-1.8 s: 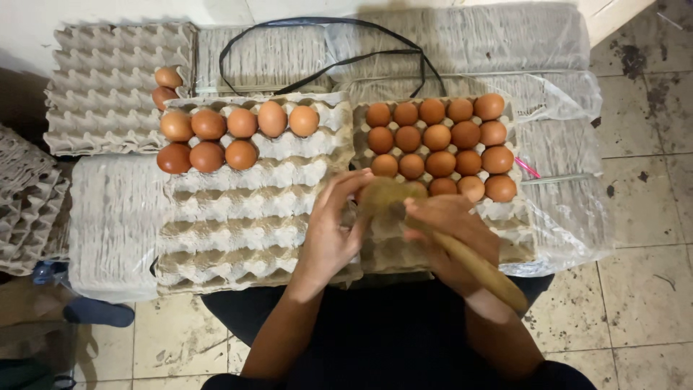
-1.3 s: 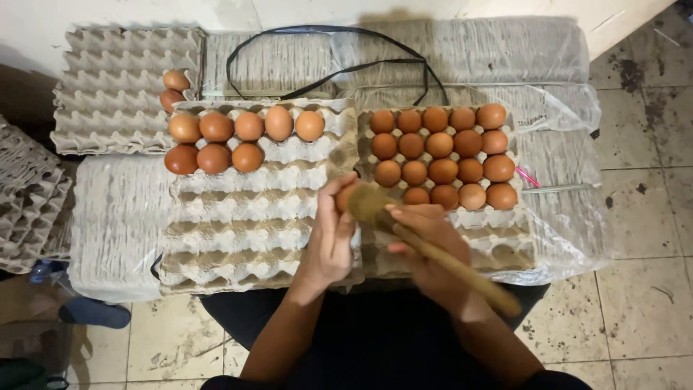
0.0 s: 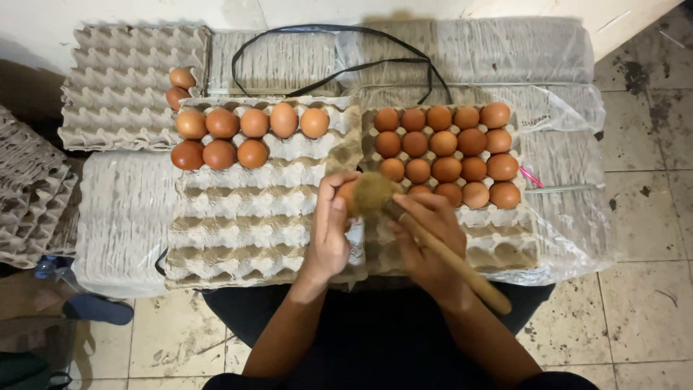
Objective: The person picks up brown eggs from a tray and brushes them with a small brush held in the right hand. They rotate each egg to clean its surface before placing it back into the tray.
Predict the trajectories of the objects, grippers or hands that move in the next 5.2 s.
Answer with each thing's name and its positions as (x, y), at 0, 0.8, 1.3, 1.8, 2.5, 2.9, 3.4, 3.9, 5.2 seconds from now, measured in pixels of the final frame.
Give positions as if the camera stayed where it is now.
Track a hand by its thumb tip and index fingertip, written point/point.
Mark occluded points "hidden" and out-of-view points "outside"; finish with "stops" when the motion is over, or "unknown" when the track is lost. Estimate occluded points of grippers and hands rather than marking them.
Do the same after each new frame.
wooden-handled brush: (431, 241) (432, 255) (441, 244) (441, 247) (426, 253) (470, 221) (458, 224) (462, 217) (377, 188)
brown egg: (350, 194) (351, 195) (359, 198) (353, 200) (350, 194) (358, 189) (372, 190) (365, 191) (388, 199)
left hand: (334, 198)/(354, 175) (332, 199)/(353, 175) (351, 205)/(367, 175) (345, 205)/(364, 177) (335, 200)/(354, 171) (368, 207)/(351, 166) (378, 209)/(371, 167) (372, 206)/(370, 169) (320, 199)/(321, 169)
right hand: (394, 217)/(395, 208) (386, 234)/(389, 219) (405, 217)/(405, 208) (390, 229)/(395, 218) (377, 235)/(383, 227) (418, 202)/(433, 182) (421, 200)/(417, 191) (409, 200)/(419, 186) (391, 215)/(392, 187)

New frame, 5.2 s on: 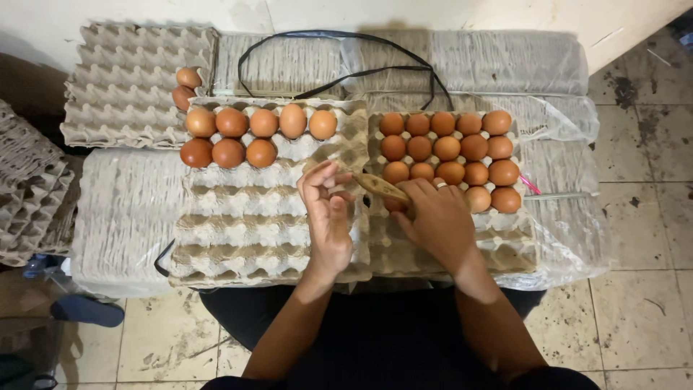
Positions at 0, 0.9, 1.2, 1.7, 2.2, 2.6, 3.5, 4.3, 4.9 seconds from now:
wooden-handled brush: (384, 190) (424, 239) (427, 240) (428, 242) (429, 240) (504, 229) (468, 231) (463, 268) (450, 281)
dark brown egg: (196, 153) (196, 153) (205, 149) (182, 151) (337, 199) (376, 198) (386, 207) (381, 207) (386, 211)
left hand: (335, 197)/(334, 168) (241, 191)/(223, 173) (214, 164)/(192, 139) (193, 156)/(178, 141) (342, 212)/(341, 179) (383, 216)/(369, 173) (388, 225)/(390, 182) (368, 215)/(389, 187) (367, 207)/(391, 187)
right hand: (398, 216)/(400, 189) (410, 236)/(407, 224) (415, 237)/(410, 223) (418, 239)/(414, 227) (419, 241)/(424, 214) (455, 225)/(463, 214) (434, 210)/(433, 205) (424, 242)/(420, 238) (422, 255)/(415, 241)

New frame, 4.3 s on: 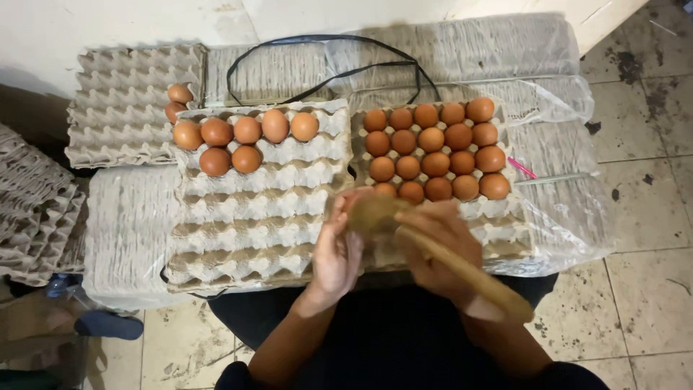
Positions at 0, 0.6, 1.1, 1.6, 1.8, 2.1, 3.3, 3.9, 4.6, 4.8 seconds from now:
wooden-handled brush: (439, 256) (427, 270) (448, 246) (442, 259) (443, 265) (462, 258) (463, 219) (514, 200) (445, 232) (441, 237)
dark brown egg: (361, 204) (367, 207) (375, 215) (377, 210) (377, 208) (377, 215) (426, 221) (497, 212) stops
left hand: (344, 211)/(365, 183) (343, 204)/(369, 183) (355, 205)/(381, 187) (386, 226)/(360, 173) (383, 225)/(359, 171) (388, 233)/(365, 179) (415, 247)/(394, 191) (364, 237)/(359, 205) (221, 182)/(198, 155) (226, 175)/(205, 151)
right hand: (399, 233)/(395, 230) (398, 246)/(390, 233) (421, 227)/(413, 211) (416, 238)/(408, 224) (426, 233)/(410, 222) (421, 227)/(420, 225) (420, 243)/(434, 203) (499, 225)/(514, 219) (446, 237)/(429, 220) (446, 240)/(429, 223)

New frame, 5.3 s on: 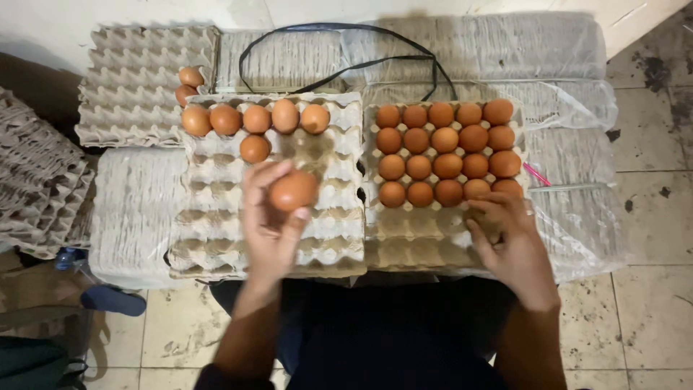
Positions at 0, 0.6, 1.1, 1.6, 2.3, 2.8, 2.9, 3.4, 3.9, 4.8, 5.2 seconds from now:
wooden-handled brush: (483, 222) (497, 251) (477, 236) (470, 247) (481, 226) (445, 270) (454, 260) (465, 257) (457, 263) (484, 241) (470, 244)
brown egg: (292, 192) (362, 187) (375, 199) (384, 204) (377, 202) (379, 197) (380, 197) (388, 211) (389, 205) stops
left hand: (304, 206)/(281, 166) (362, 206)/(353, 166) (375, 219)/(371, 173) (381, 223)/(381, 172) (370, 205)/(386, 175) (354, 193)/(390, 177) (358, 195)/(390, 179) (370, 211)/(394, 191) (372, 200)/(397, 182) (395, 228)/(391, 176) (384, 222)/(392, 175)
right hand: (471, 224)/(472, 204) (445, 239)/(455, 222) (418, 216)/(422, 215) (411, 231)/(416, 228) (415, 210)/(430, 199) (389, 250)/(387, 235) (403, 236)/(407, 229) (429, 225)/(427, 220) (420, 237)/(422, 228) (428, 219)/(438, 215) (428, 223)/(426, 217)

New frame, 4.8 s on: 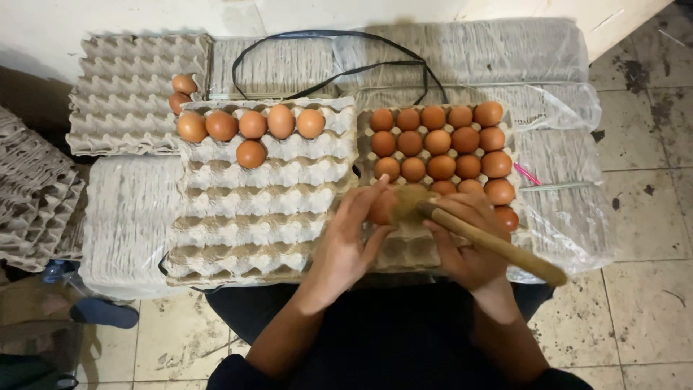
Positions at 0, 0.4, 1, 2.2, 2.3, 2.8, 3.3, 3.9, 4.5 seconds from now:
wooden-handled brush: (476, 236) (463, 240) (481, 217) (528, 225) (519, 229) (435, 228) (439, 246) (492, 275) (483, 269)
brown egg: (382, 207) (384, 204) (393, 221) (476, 218) stops
brown egg: (251, 154) (251, 154) (251, 154) (251, 154) (251, 154) (251, 154) (249, 159) (374, 225) (381, 232)
left hand: (390, 226)/(385, 176) (379, 221)/(386, 174) (403, 240)/(383, 183) (382, 232)/(381, 203) (381, 233)/(380, 204) (271, 178)/(247, 140) (258, 166)/(250, 144) (381, 246)/(362, 200) (387, 243)/(389, 203)
right hand: (422, 217)/(431, 213) (422, 221)/(420, 215) (440, 220)/(437, 201) (503, 214)/(507, 202) (479, 215)/(478, 201) (433, 239)/(427, 218) (446, 259)/(436, 229) (439, 271)/(443, 251) (424, 260)/(425, 240)

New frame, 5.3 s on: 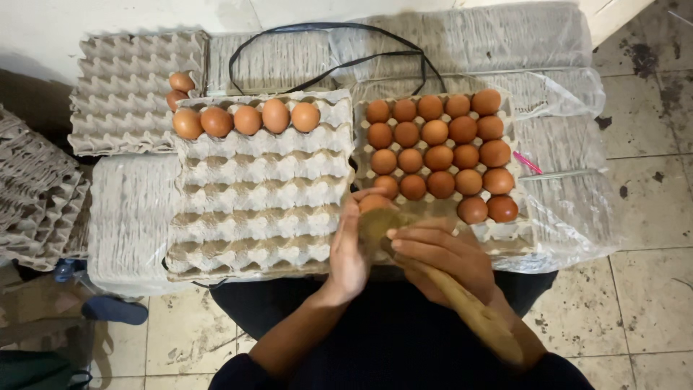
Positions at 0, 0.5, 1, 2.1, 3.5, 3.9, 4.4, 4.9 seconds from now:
wooden-handled brush: (442, 282) (443, 262) (443, 278) (442, 256) (468, 254) (484, 267) (483, 241) (432, 216)
brown egg: (375, 209) (379, 215) (380, 214) (371, 216) (374, 224) (375, 216) (377, 220) (392, 229)
left hand: (353, 208)/(383, 191) (361, 209)/(388, 191) (363, 212)/(385, 192) (384, 234)/(368, 180) (390, 242)/(368, 184) (380, 238)/(373, 194) (379, 235)/(377, 200) (396, 248)/(390, 210)
right hand: (412, 270)/(391, 242) (408, 241)/(407, 220) (409, 262)/(397, 240) (401, 206)/(400, 191) (420, 226)/(415, 222) (417, 245)/(425, 237) (424, 225)/(430, 220) (384, 253)/(398, 204)

